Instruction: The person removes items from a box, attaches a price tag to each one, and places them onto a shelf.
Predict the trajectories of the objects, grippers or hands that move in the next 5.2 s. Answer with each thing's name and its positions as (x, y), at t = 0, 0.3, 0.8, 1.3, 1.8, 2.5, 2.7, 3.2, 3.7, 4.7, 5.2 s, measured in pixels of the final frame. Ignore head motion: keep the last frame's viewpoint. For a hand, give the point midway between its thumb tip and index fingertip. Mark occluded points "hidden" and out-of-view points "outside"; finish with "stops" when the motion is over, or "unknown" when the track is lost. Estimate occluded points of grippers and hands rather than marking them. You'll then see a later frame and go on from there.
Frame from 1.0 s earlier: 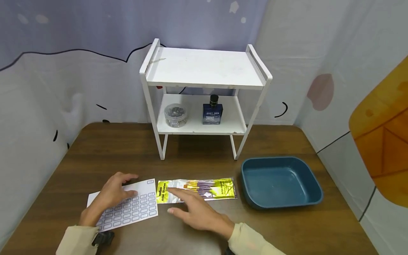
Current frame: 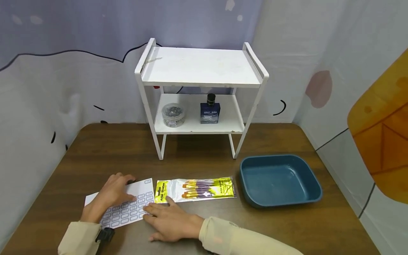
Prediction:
white sheet of price labels: (121, 204) (119, 204) (121, 204) (143, 184) (167, 182) (178, 196) (180, 200) (179, 200) (179, 201) (180, 206) (178, 203)
small blue-bordered price sticker: (148, 181) (146, 180) (144, 175) (142, 150) (149, 149) (159, 160) (161, 163) (163, 165) (162, 166) (160, 167) (153, 164)
left hand: (135, 188) (134, 190) (135, 180) (137, 158) (144, 157) (160, 164) (163, 166) (164, 167) (163, 167) (158, 166) (150, 165)

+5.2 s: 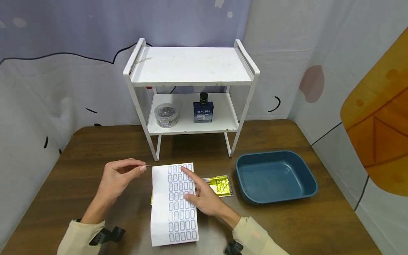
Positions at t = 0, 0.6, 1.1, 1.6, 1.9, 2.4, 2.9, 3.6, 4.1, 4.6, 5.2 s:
white sheet of price labels: (174, 203) (151, 198) (127, 201) (123, 201) stops
small blue-bordered price sticker: (147, 166) (142, 163) (140, 162) (147, 169) (160, 175) (179, 186) (186, 188) (187, 186) stops
left hand: (144, 166) (138, 164) (135, 163) (144, 169) (157, 176) (176, 186) (182, 186) (182, 185) (186, 187) stops
right hand: (181, 180) (159, 190) (132, 208) (157, 203) (191, 181) (208, 179) (208, 186) stops

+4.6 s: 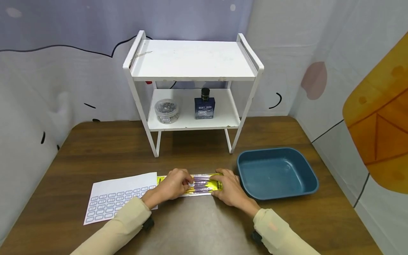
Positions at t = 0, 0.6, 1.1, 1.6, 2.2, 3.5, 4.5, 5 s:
small blue-bordered price sticker: (191, 185) (190, 184) (190, 184) (191, 183) (190, 183) (190, 183) (189, 181) (190, 176)
left hand: (188, 184) (187, 183) (188, 183) (189, 183) (185, 184) (126, 96) (131, 78) (132, 79)

